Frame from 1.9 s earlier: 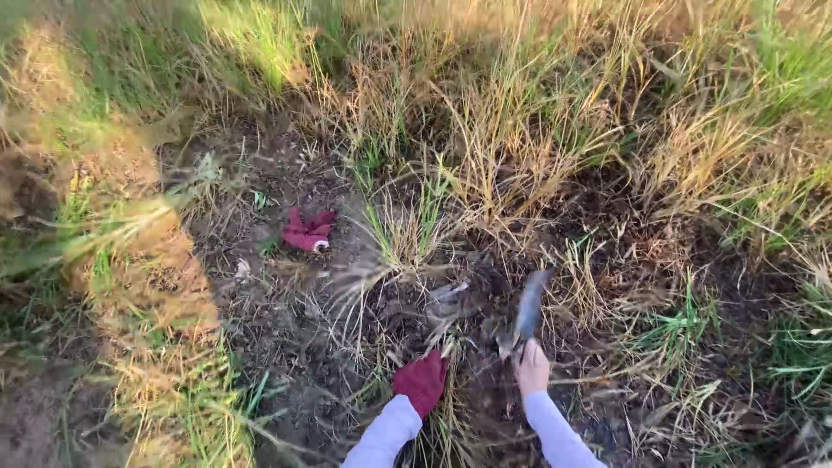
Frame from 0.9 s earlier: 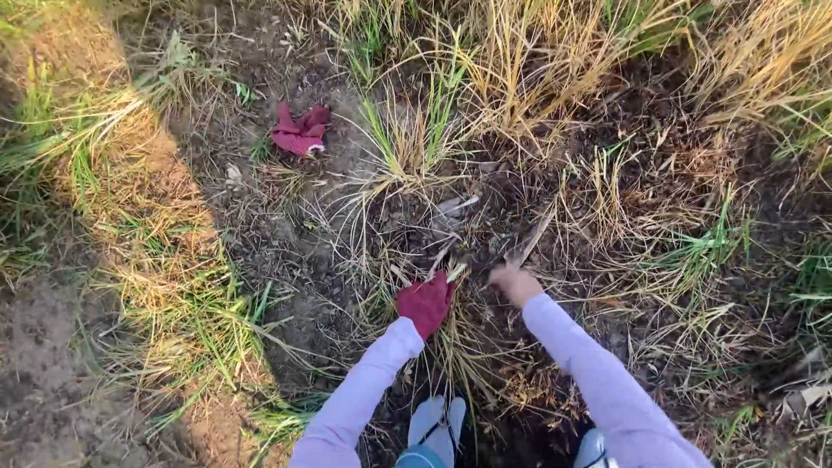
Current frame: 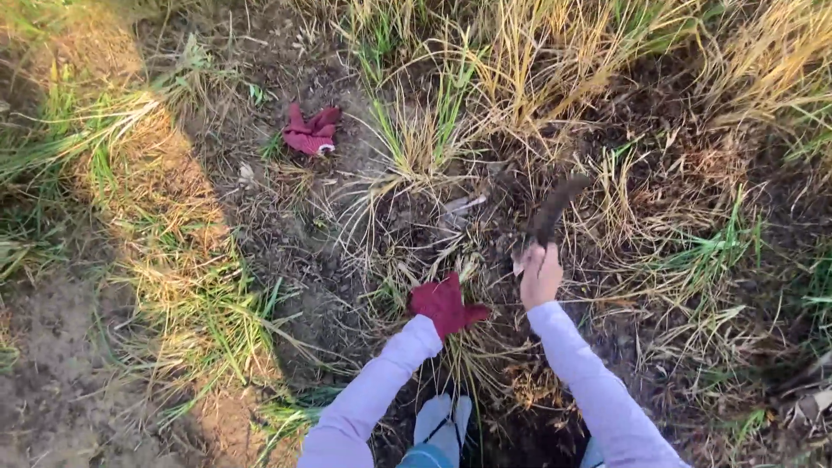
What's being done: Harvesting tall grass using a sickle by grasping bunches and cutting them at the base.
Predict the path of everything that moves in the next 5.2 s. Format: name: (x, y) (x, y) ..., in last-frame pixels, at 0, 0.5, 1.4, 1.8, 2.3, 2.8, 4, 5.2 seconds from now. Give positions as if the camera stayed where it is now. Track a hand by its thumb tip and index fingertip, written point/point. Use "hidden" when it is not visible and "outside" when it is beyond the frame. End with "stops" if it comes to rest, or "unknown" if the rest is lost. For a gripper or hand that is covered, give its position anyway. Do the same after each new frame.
curved metal sickle: (549, 218) (483, 268) (516, 266) (503, 270) (571, 209) (477, 252) (471, 263) (512, 220)
bunch of green and yellow grass: (462, 338) (457, 320) (459, 317) (460, 312) (472, 330) (466, 327) (441, 300) (618, 207)
left hand: (479, 321)/(448, 300) (471, 306)/(449, 280) (464, 263)/(455, 247) (446, 261)/(440, 241) (471, 295)/(457, 296) (465, 299)/(456, 303) (424, 274)/(427, 281) (463, 281)/(452, 283)
right hand: (521, 255)/(523, 260) (506, 280)/(505, 281) (520, 296)/(516, 308) (516, 302)/(511, 313) (548, 252)/(536, 254) (513, 255)/(512, 259) (497, 298)/(500, 293) (526, 267)/(523, 266)

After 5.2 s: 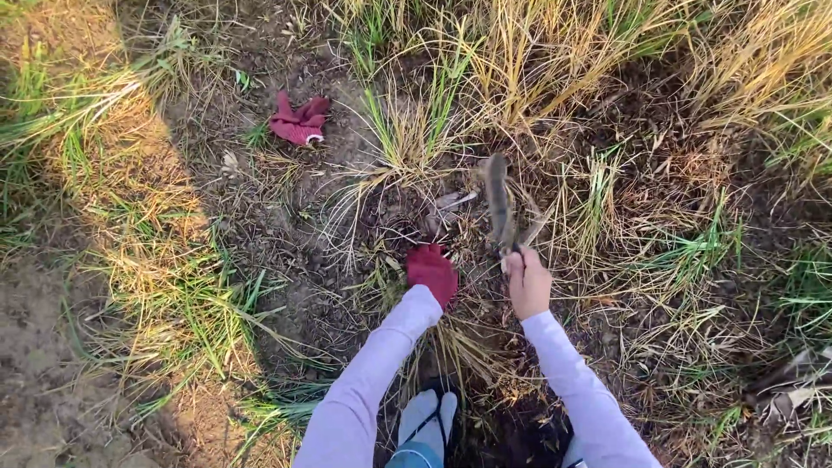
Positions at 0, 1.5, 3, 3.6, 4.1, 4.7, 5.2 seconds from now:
curved metal sickle: (499, 208) (479, 224) (460, 260) (512, 270) (538, 249) (485, 215) (513, 207)
bunch of long grass stalks: (449, 331) (439, 328) (436, 322) (638, 229) (633, 249) stops
left hand: (450, 270)/(439, 271) (437, 279)/(432, 263) (429, 286)/(423, 291) (563, 171)/(535, 167) (459, 263)/(441, 252) (448, 293)/(451, 299) (464, 323)/(452, 313)
right hand: (512, 255)/(509, 254) (501, 267)/(502, 263) (481, 299)/(486, 297) (508, 322)/(509, 308) (539, 286)/(531, 291) (499, 263)/(499, 262) (506, 260)/(503, 256)

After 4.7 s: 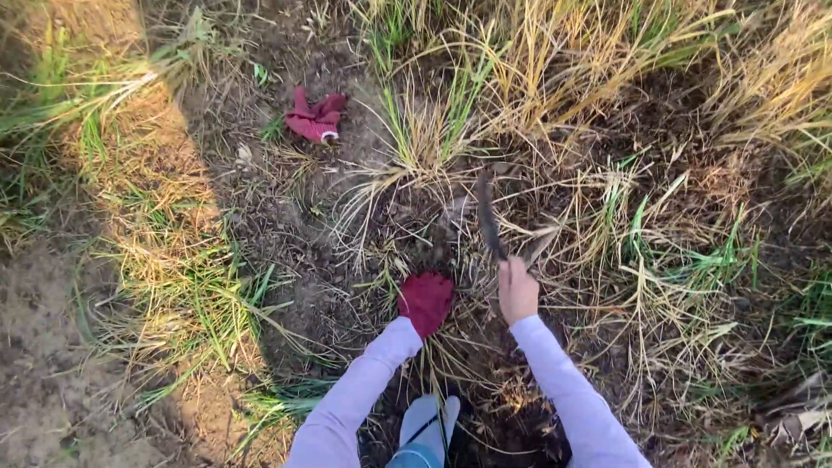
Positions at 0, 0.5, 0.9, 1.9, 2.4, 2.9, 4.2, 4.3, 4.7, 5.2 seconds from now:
curved metal sickle: (489, 221) (517, 215) (491, 208) (508, 270) (545, 244) (465, 318) (553, 243) (554, 264) (470, 299) (644, 270)
small bunch of dry grass: (439, 344) (446, 358) (446, 358) (449, 355) (450, 366) (449, 361) (475, 336) (471, 335) (467, 331) (497, 254)
left hand: (448, 297)/(451, 303) (462, 328)/(450, 317) (459, 315)/(451, 311) (456, 320)/(467, 298) (441, 318)/(441, 309) (431, 300)/(438, 308) (445, 304)/(449, 299) (449, 321)/(452, 313) (460, 327)/(463, 326) (514, 251)/(507, 265)
right hand: (500, 270)/(501, 269) (507, 267)/(504, 263) (502, 259)/(498, 257) (523, 310)/(513, 309) (536, 295)/(529, 296) (484, 336)/(489, 334) (549, 295)/(542, 303) (529, 315)/(531, 314) (505, 337)/(507, 333) (607, 309)/(582, 316)

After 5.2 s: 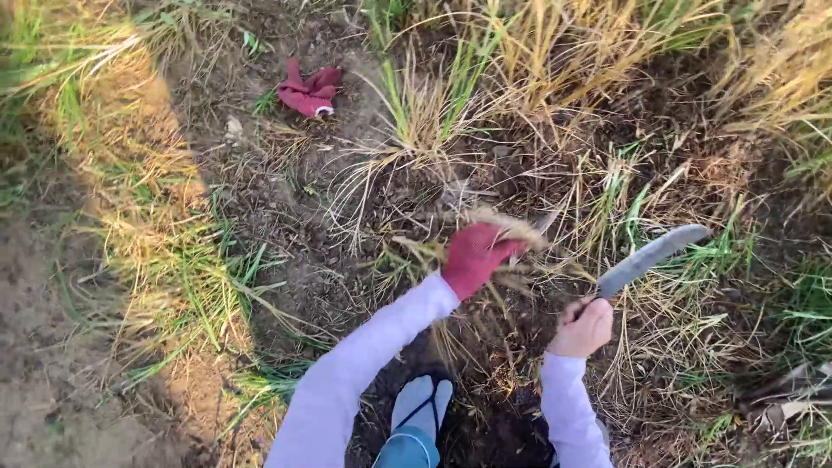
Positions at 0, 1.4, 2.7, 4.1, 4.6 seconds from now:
curved metal sickle: (641, 261) (425, 226) (399, 266) (401, 266) (523, 239)
bunch of pale green grass: (397, 266) (375, 289) (358, 293) (302, 298) (456, 157)
left hand: (512, 238)/(503, 253) (384, 268)/(384, 270) (366, 265)/(371, 274) (303, 265)/(312, 270) (446, 118)/(410, 111)
right hand: (602, 299)/(575, 305) (449, 270)/(446, 274) (402, 290)/(417, 291) (426, 281)/(434, 278) (514, 284)/(499, 295)

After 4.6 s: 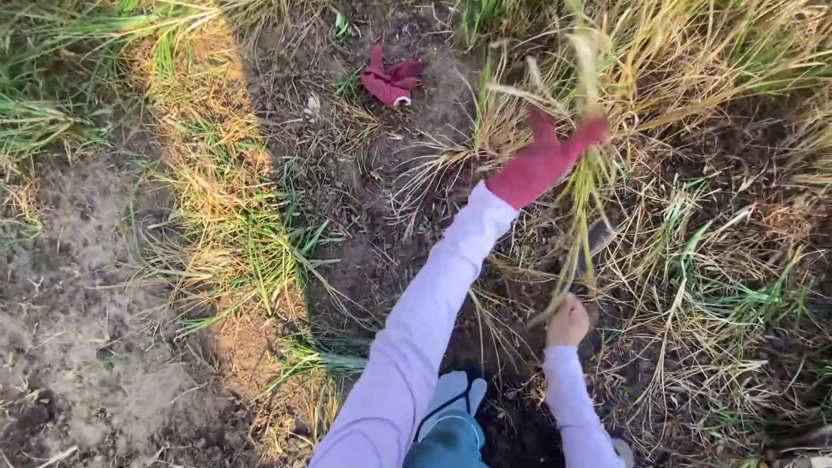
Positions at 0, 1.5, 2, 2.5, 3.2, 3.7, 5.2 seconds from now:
curved metal sickle: (588, 252) (473, 270) (508, 245) (492, 248) (514, 201) (539, 239) (497, 258)
bunch of pale green grass: (585, 162) (610, 187) stops
small tuft of grass: hidden (450, 290) (442, 277) (437, 275) (429, 322) (424, 231) hidden
left hand: (588, 124)/(525, 112) (456, 275)/(437, 277) (462, 275)/(445, 274) (454, 268)/(451, 283) (433, 316)/(427, 328) (411, 203)/(424, 190) (474, 303)/(460, 306)
right hand: (572, 294)/(554, 302) (492, 294)/(504, 301) (527, 286)/(532, 297) (493, 277)/(497, 283) (520, 260)/(512, 262) (536, 277)/(537, 289) (513, 288)/(515, 297)

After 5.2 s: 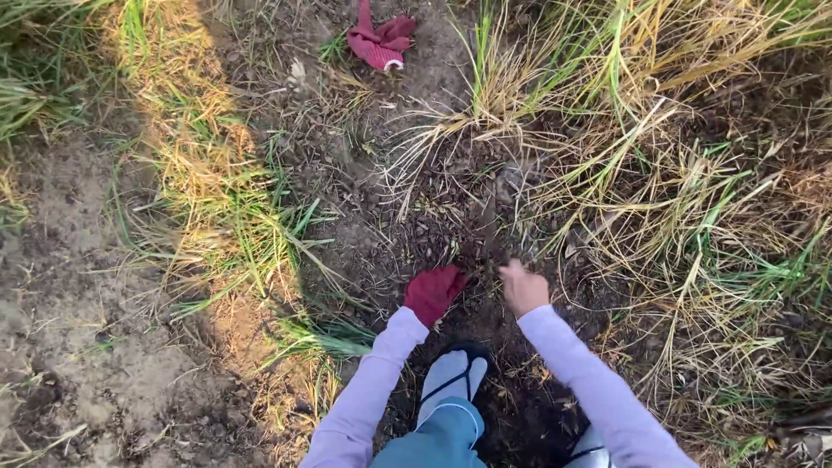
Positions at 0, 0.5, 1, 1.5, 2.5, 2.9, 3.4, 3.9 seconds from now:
curved metal sickle: (491, 234) (486, 258) (470, 250) (501, 225) (475, 201) (448, 211) (439, 240) (554, 215)
left hand: (468, 280)/(454, 283) (478, 288)/(465, 283) (478, 290)/(460, 278) (468, 290)/(452, 283) (484, 301)/(475, 291) (473, 296)/(463, 288) (479, 302)/(466, 299) (497, 288)/(474, 264)
right hand: (508, 265)/(510, 274) (507, 262)/(514, 260) (503, 250)/(517, 252) (533, 243)/(541, 244) (495, 233)/(499, 229) (487, 237)/(490, 235) (480, 256)/(485, 258) (553, 265)/(549, 275)

